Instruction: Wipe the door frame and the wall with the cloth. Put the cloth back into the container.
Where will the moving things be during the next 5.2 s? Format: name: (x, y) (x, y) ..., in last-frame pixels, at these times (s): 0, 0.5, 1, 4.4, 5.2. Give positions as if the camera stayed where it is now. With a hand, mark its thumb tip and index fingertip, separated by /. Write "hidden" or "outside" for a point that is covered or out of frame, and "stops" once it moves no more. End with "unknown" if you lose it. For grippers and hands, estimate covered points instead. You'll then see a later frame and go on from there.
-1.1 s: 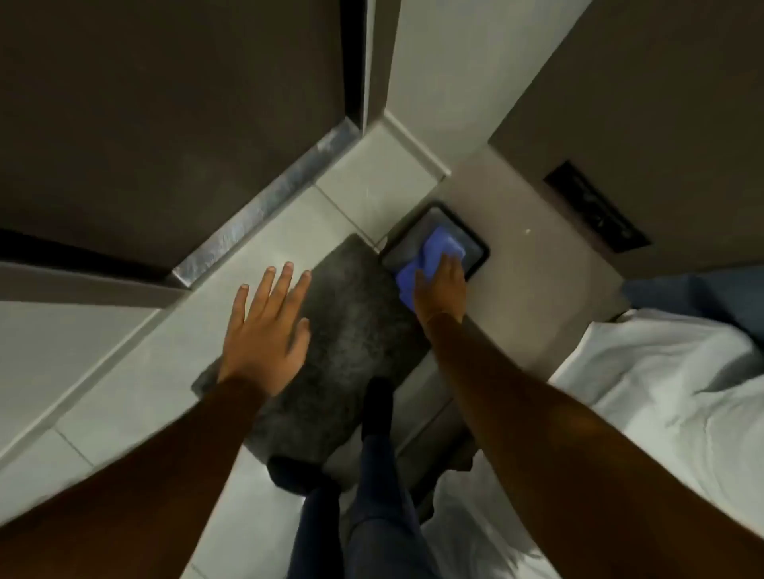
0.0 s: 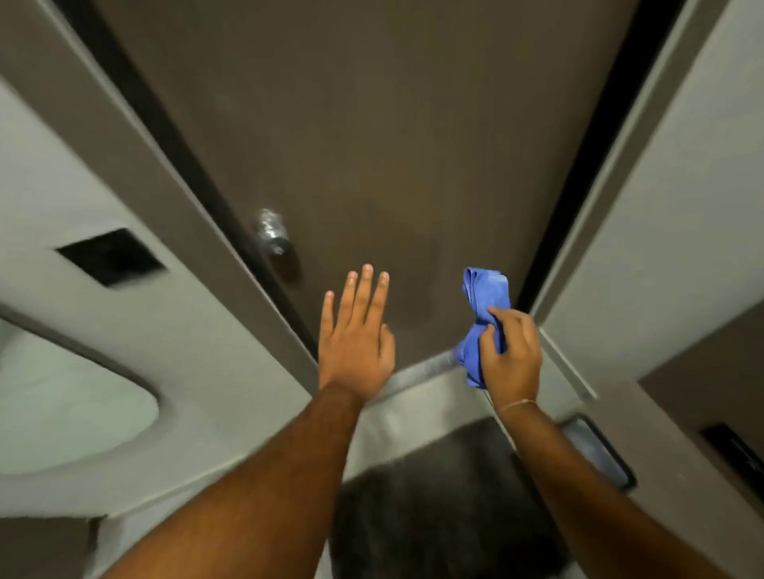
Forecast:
blue cloth: (482, 322) (95, 65) outside hidden (598, 477)
left hand: (372, 326)/(366, 268) outside outside outside (497, 457)/(492, 422)
right hand: (488, 326)/(486, 307) (111, 58)/(106, 62) outside unknown

